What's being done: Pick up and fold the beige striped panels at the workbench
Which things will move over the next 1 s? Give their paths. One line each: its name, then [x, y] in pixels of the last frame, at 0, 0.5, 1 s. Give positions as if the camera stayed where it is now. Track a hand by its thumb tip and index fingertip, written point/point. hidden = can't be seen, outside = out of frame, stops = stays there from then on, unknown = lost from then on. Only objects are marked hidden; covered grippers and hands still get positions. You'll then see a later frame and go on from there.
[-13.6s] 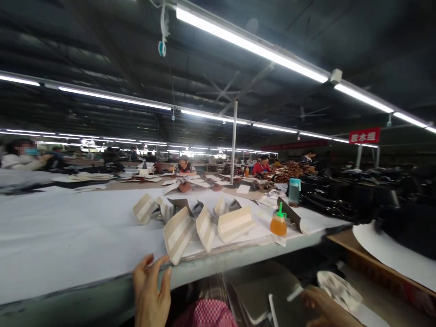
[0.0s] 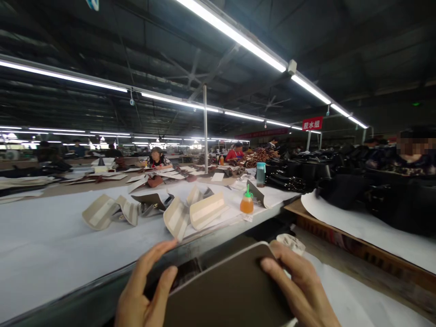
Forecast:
taupe panel with white backing: [228, 292] [232, 256] [214, 254]
left hand: [175, 264]/[174, 249] [172, 251]/[185, 247] [165, 249]/[166, 243]
right hand: [259, 257]/[267, 277] [276, 236]/[275, 235] [280, 226]/[255, 238]

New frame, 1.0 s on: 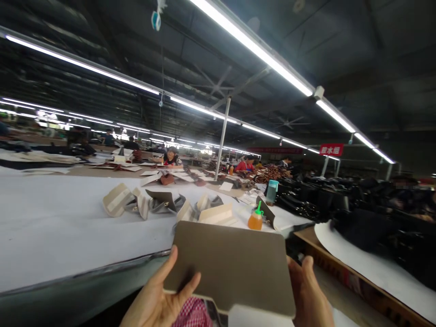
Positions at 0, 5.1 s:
beige striped panel: [117, 200] [63, 233]
left hand: [184, 250]/[183, 244] [51, 241]/[48, 241]

